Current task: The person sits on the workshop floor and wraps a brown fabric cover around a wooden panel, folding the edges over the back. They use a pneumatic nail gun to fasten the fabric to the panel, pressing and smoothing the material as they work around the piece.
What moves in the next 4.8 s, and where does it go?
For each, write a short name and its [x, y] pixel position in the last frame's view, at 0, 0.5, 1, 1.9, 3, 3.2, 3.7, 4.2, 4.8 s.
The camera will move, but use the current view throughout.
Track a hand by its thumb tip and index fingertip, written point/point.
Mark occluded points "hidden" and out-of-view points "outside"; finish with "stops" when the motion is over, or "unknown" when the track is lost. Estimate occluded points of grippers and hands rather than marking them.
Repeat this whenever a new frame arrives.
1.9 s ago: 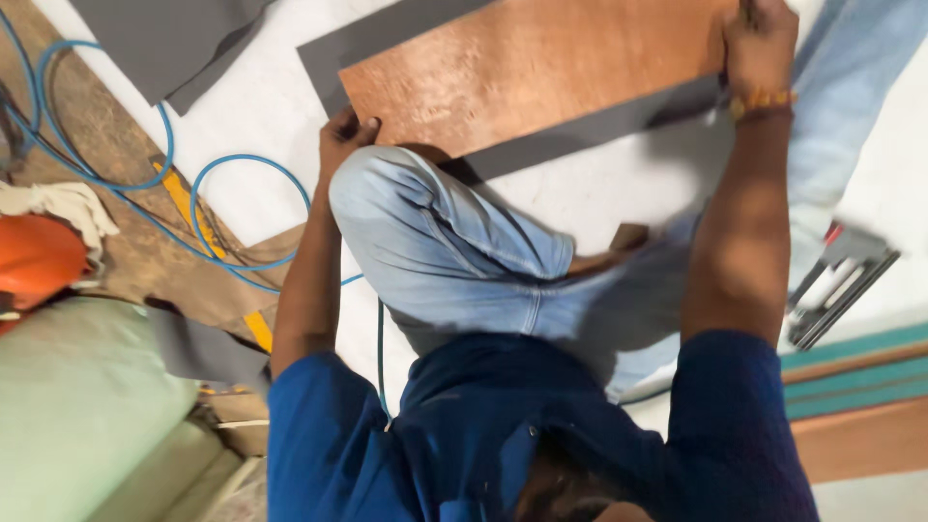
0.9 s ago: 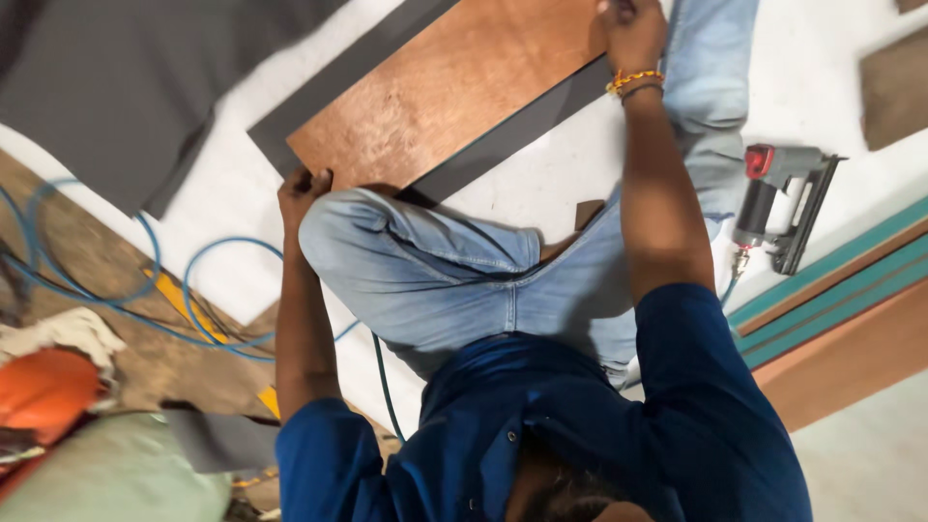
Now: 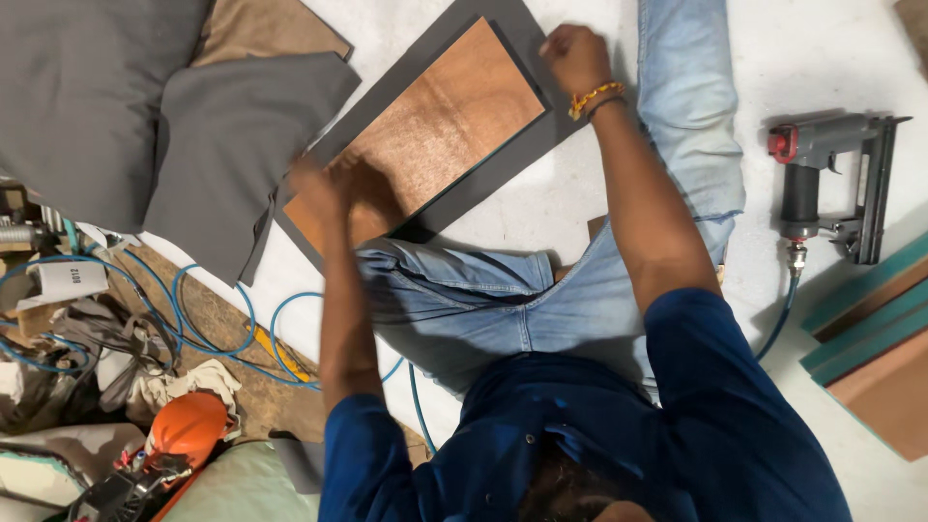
wooden panel: [420, 138] [406, 151] [417, 166] [402, 171] [409, 177] [409, 175] [416, 180] [411, 174] [417, 152]
brown fabric cover with grey backing: [486, 174] [506, 159] [529, 154] [504, 156] [514, 154] [521, 152] [520, 154] [510, 159] [471, 191]
red and grey pneumatic nail gun: [826, 174] [826, 174] [826, 174] [826, 174] outside [544, 34] [525, 56] outside [838, 114]
left hand: [349, 152]/[308, 141] [502, 73]/[480, 33] [510, 86]/[495, 56] [501, 73]/[484, 82] [510, 74]/[504, 50] [516, 77]/[509, 52] [511, 85]/[510, 53] [507, 81]/[502, 52] [312, 244]/[297, 251]
right hand: [538, 44]/[546, 42] [529, 42]/[546, 26] [559, 55]/[568, 57] [717, 105]/[707, 94] [700, 36]/outside [596, 54]/[577, 17] [574, 64]/[556, 43] [813, 42]/outside [820, 134]/[851, 104]

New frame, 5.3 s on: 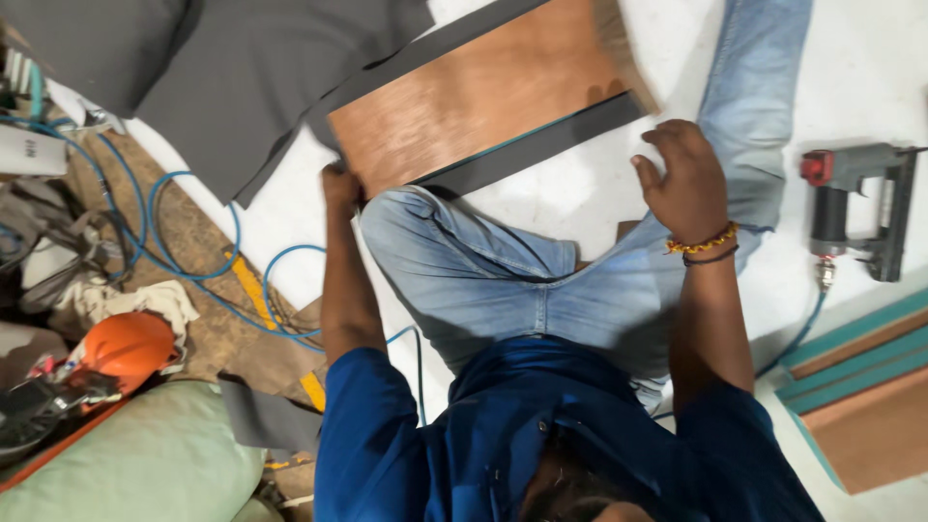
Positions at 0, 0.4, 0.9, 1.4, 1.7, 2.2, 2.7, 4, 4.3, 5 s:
wooden panel: [478, 94] [563, 61] [576, 57] [584, 54] [598, 61] [590, 65] [581, 50] [578, 17] outside [567, 59]
brown fabric cover with grey backing: [515, 155] [600, 110] [603, 114] [595, 105] [624, 94] [591, 113] [576, 116] [537, 127] [544, 125] [569, 123]
red and grey pneumatic nail gun: [858, 196] [858, 196] [858, 196] [858, 196] [858, 196] [866, 193] [902, 85] [444, 98] [439, 96] [873, 210]
left hand: [359, 160]/[358, 164] [398, 130]/[392, 139] [403, 142]/[399, 152] [435, 122]/[434, 124] [449, 124]/[449, 124] [444, 133]/[442, 123] [455, 129]/[452, 107] [453, 128]/[453, 106] [454, 129]/[452, 105] [434, 101]/[417, 102]
right hand: [639, 161]/[649, 141] [457, 149]/[453, 139] [427, 143]/[418, 122] [436, 129]/[428, 105] [517, 112]/[511, 86] [821, 217]/[867, 212] [905, 138]/outside [491, 103]/[479, 84] [487, 94]/[474, 70] [824, 237]/[872, 212]

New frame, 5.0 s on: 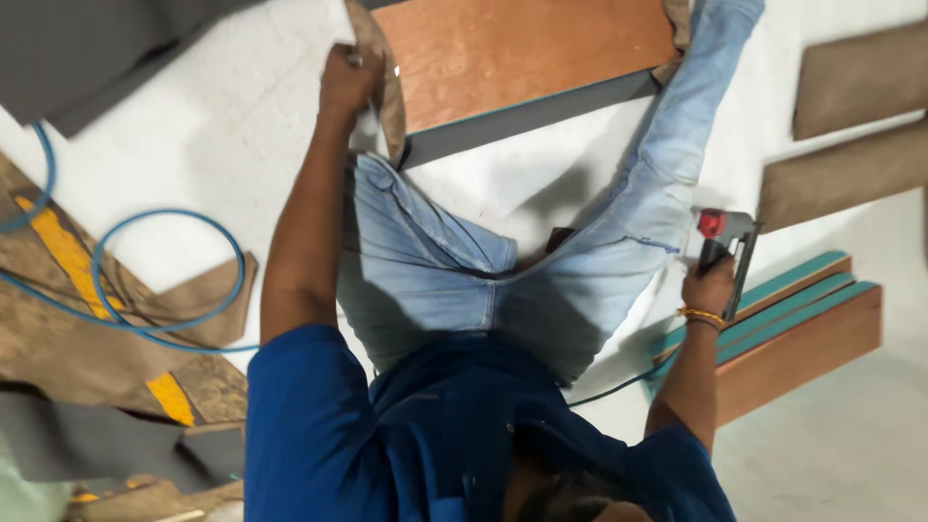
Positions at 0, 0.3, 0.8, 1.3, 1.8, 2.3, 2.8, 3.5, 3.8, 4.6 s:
wooden panel: [522, 51] [510, 54] [515, 14] [560, 82] [567, 42] [465, 45] [503, 57] [507, 73] [506, 100] [515, 131]
brown fabric cover with grey backing: [522, 119] [518, 118] [353, 28] [533, 65] [546, 30] [398, 40] [443, 61] [546, 148] [519, 224] [523, 225]
red and grey pneumatic nail gun: [725, 244] [691, 253] stops
left hand: [383, 51]/[356, 45] [377, 62]/[359, 62] [373, 50]/outside outside [507, 3]/[547, 20] [412, 22]/[461, 42] outside [529, 136]/[551, 34] [529, 115]/[558, 43] [549, 120]/[558, 68]
right hand: [689, 258]/[723, 245] [658, 264]/[680, 261] [560, 171]/[611, 111] [535, 147]/[592, 107] [523, 106]/[574, 56] [569, 73]/[573, 62] [561, 72]/[567, 80] [566, 78]/[574, 90] [550, 83]/[550, 79] [670, 268]/[697, 275]

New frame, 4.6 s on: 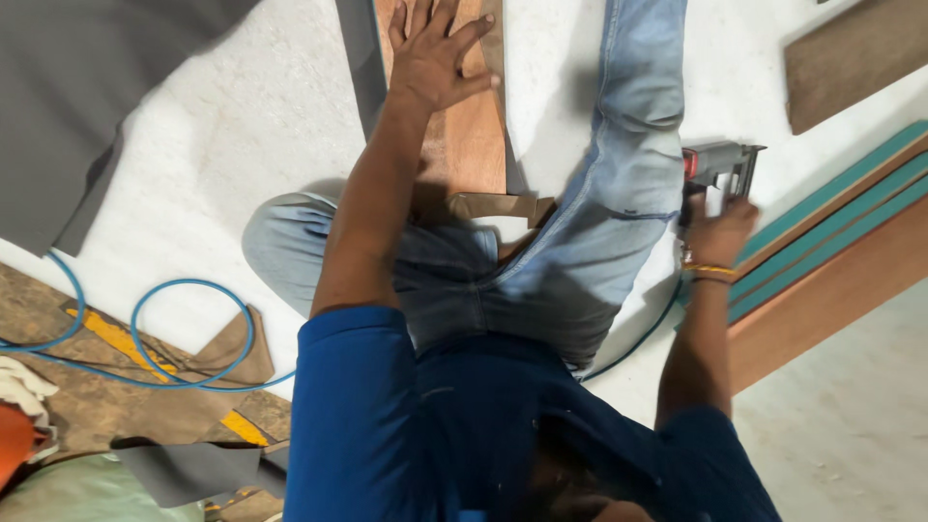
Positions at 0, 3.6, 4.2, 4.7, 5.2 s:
wooden panel: [461, 109] [441, 117] [442, 21] [443, 20] outside
brown fabric cover with grey backing: [500, 206] [507, 130] outside outside outside
red and grey pneumatic nail gun: [721, 177] hidden [740, 59] [705, 174] [701, 187]
left hand: [493, 83]/[484, 21] [514, 135]/[501, 147] [372, 58]/[353, 56] [396, 42]/[382, 54] [449, 66]/[437, 58]

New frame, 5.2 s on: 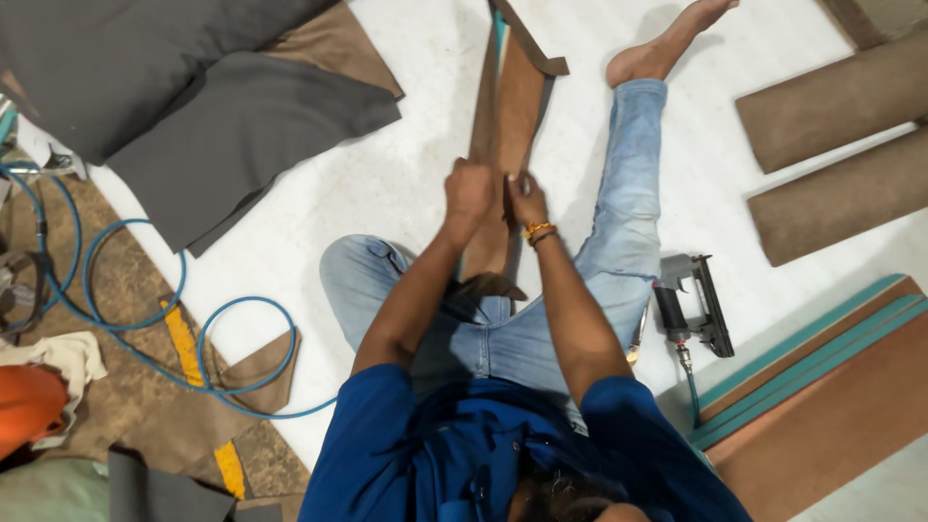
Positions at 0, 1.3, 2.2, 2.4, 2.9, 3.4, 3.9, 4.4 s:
wooden panel: [508, 138] [506, 204] [499, 211] [498, 207] [502, 215] [497, 206] [496, 209] [497, 226]
brown fabric cover with grey backing: [483, 123] [503, 221] [495, 232] [493, 228] [498, 235] [494, 222] [494, 229] [493, 249]
left hand: [493, 176]/[487, 171] [466, 158]/[475, 159] [521, 134]/[505, 113] [525, 122]/[516, 119] unknown
right hand: [503, 174]/[516, 160] [531, 136]/[526, 160] [529, 153]/[517, 157] [527, 155]/[522, 169] [533, 153]/[528, 165] [531, 153]/[520, 164] [524, 154]/[517, 168] [526, 169]/[515, 172]

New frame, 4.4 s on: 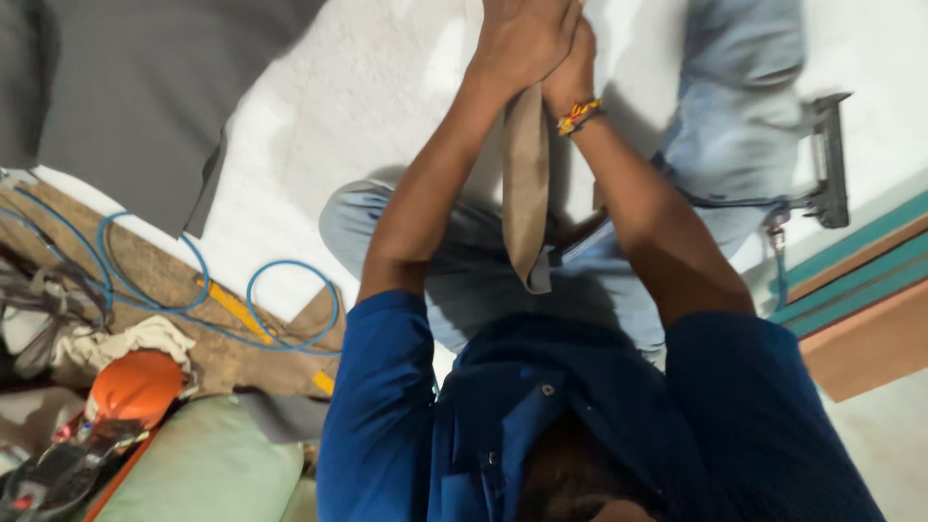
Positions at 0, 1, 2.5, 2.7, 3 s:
wooden panel: [526, 116] [516, 143] [578, 122] [581, 119] [581, 101]
brown fabric cover with grey backing: [526, 152] [511, 177] [564, 222] stops
red and grey pneumatic nail gun: [818, 162] [818, 162] [578, 28] [589, 25] outside
left hand: [560, 1]/outside [513, 48]/[513, 35] [563, 30]/[551, 15] [568, 30]/[551, 10] [564, 29]/outside
right hand: [557, 9]/[539, 15] [539, 48]/[536, 58] [601, 71]/[585, 12] [620, 66]/[600, 17] [711, 21]/outside

